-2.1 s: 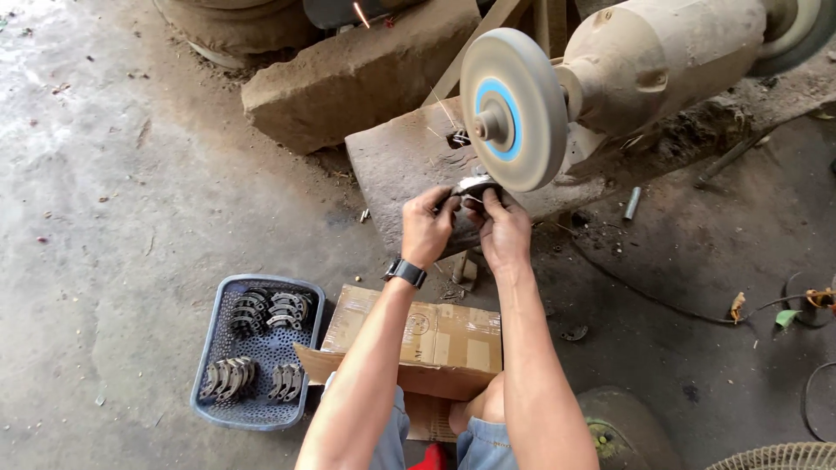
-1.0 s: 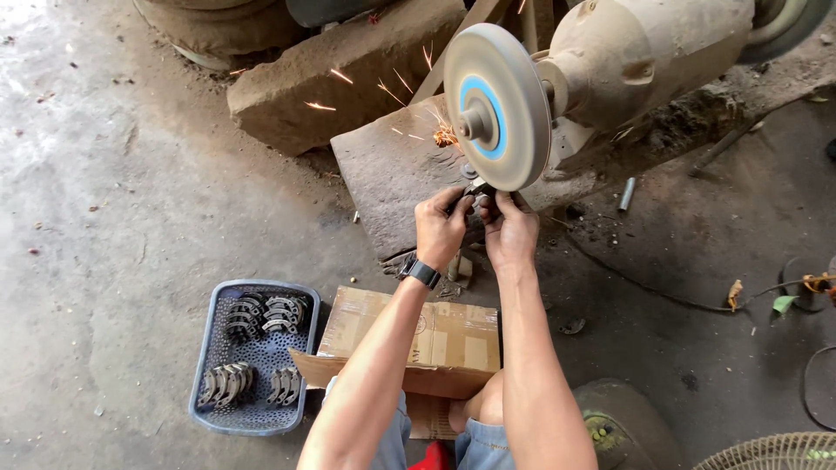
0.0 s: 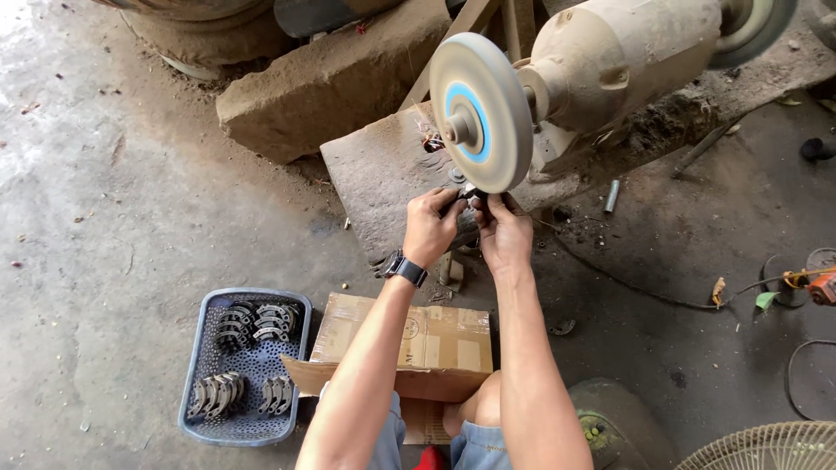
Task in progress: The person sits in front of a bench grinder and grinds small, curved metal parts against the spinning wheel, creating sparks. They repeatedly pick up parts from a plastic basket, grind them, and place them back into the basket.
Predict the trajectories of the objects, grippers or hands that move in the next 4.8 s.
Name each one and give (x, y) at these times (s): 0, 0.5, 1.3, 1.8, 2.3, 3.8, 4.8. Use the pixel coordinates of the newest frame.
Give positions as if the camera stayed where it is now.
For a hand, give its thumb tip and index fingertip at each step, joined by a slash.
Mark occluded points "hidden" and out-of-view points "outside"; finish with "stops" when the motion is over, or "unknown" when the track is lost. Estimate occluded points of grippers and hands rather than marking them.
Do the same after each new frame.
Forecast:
left hand: (462, 203)/(459, 192) (473, 196)/(471, 183) (444, 200)/(443, 186) (478, 198)/(475, 187) (486, 195)/(483, 183) (465, 200)/(462, 188) (464, 205)/(461, 196)
right hand: (492, 192)/(488, 184) (506, 190)/(506, 181) (480, 192)/(473, 184) (512, 189)/(504, 182) (520, 187)/(515, 179) (498, 188)/(496, 179) (492, 186)/(488, 181)

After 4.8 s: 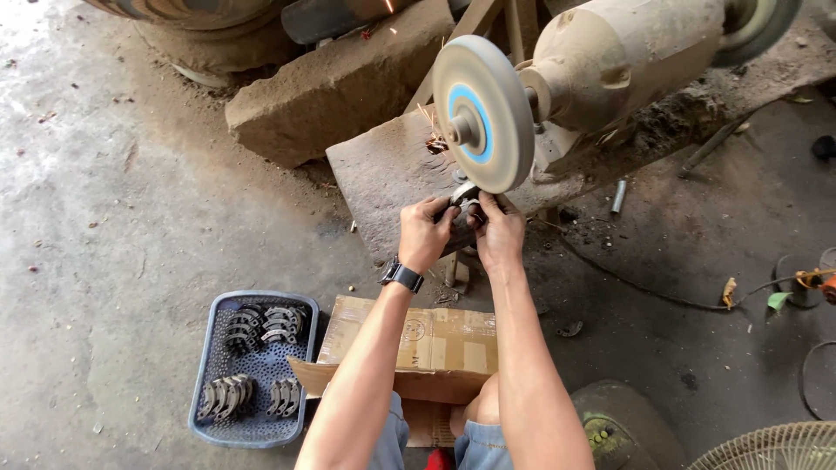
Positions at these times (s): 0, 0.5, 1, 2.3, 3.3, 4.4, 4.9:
left hand: (455, 209)/(453, 201) (451, 205)/(448, 194) (439, 205)/(437, 194) (430, 206)/(429, 193) (438, 208)/(434, 199) stops
right hand: (483, 190)/(479, 185) (483, 192)/(479, 186) (472, 195)/(466, 188) (466, 194)/(459, 188) (466, 189)/(462, 185) stops

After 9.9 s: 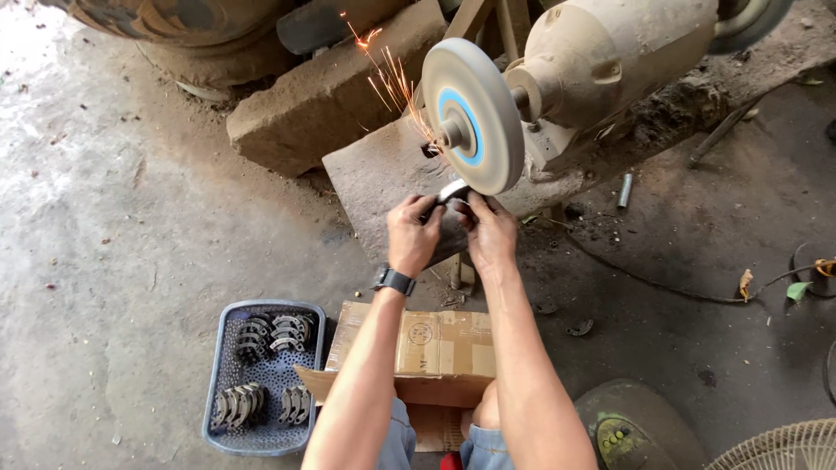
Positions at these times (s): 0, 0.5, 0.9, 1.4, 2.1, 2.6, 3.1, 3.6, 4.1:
curved metal brake shoe: (452, 189) (449, 192) (445, 195) (474, 203) (472, 200) (483, 203) (456, 198) (471, 203) (474, 202)
left hand: (442, 208)/(438, 195) (441, 206)/(437, 194) (423, 210)/(421, 199) (469, 209)/(463, 199) (466, 211)/(460, 201) (479, 211)/(474, 198) (432, 214)/(432, 202) (462, 206)/(459, 196) (469, 202)/(468, 194)
right hand: (473, 194)/(469, 186) (473, 192)/(472, 185) (460, 201)/(456, 192) (504, 197)/(498, 191) (501, 191)/(497, 186) (513, 190)/(511, 183) (469, 203)/(464, 197) (498, 200)/(495, 191) (505, 193)/(500, 186)

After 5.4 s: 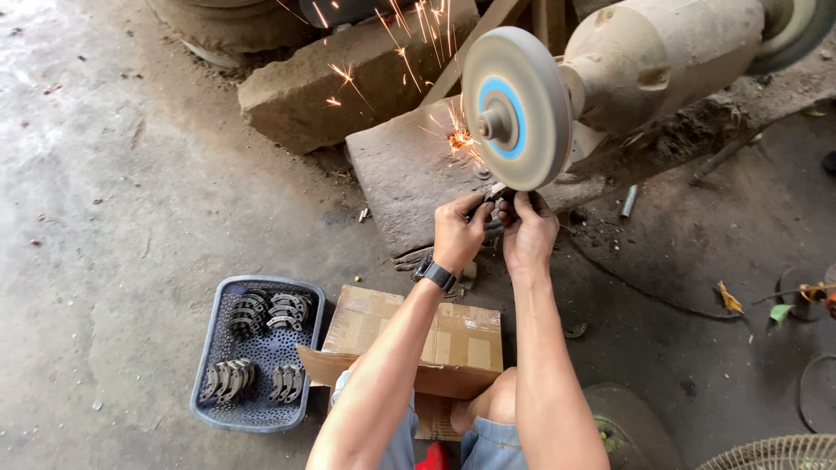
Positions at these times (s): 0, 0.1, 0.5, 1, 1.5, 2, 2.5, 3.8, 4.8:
curved metal brake shoe: (496, 193) (487, 191) (486, 190) (480, 184) stops
left hand: (488, 205)/(486, 194) (475, 206)/(472, 195) (465, 201)/(466, 189) (467, 194)/(466, 185) (456, 196)/(456, 185) (463, 199)/(460, 188) (467, 196)/(466, 185) (471, 196)/(469, 184) (462, 204)/(460, 192)
right hand: (522, 189)/(519, 184) (511, 190)/(509, 183) (498, 198)/(491, 192) (498, 192)/(492, 186) (490, 192)/(484, 186) (494, 188)/(491, 181) (499, 187)/(496, 179) (500, 191)/(495, 184) (492, 190)/(489, 185)

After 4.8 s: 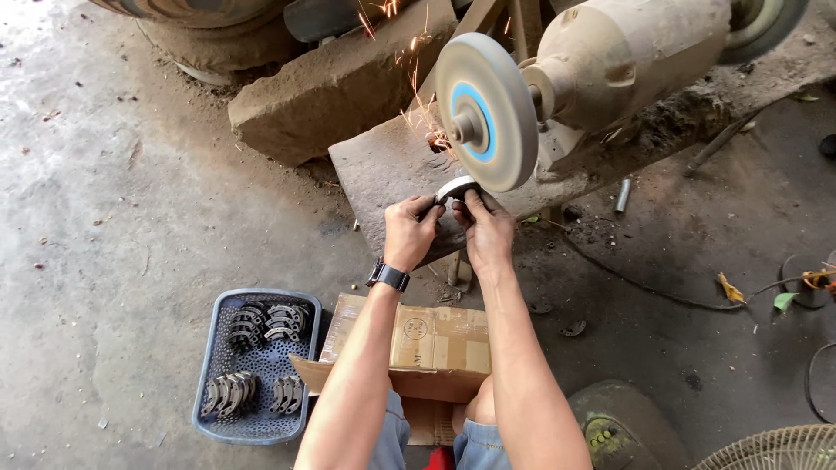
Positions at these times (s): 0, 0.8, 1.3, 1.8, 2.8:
left hand: (440, 208)/(438, 197) (424, 204)/(421, 193) (445, 209)/(442, 201) (429, 204)/(426, 195) (436, 203)/(432, 193)

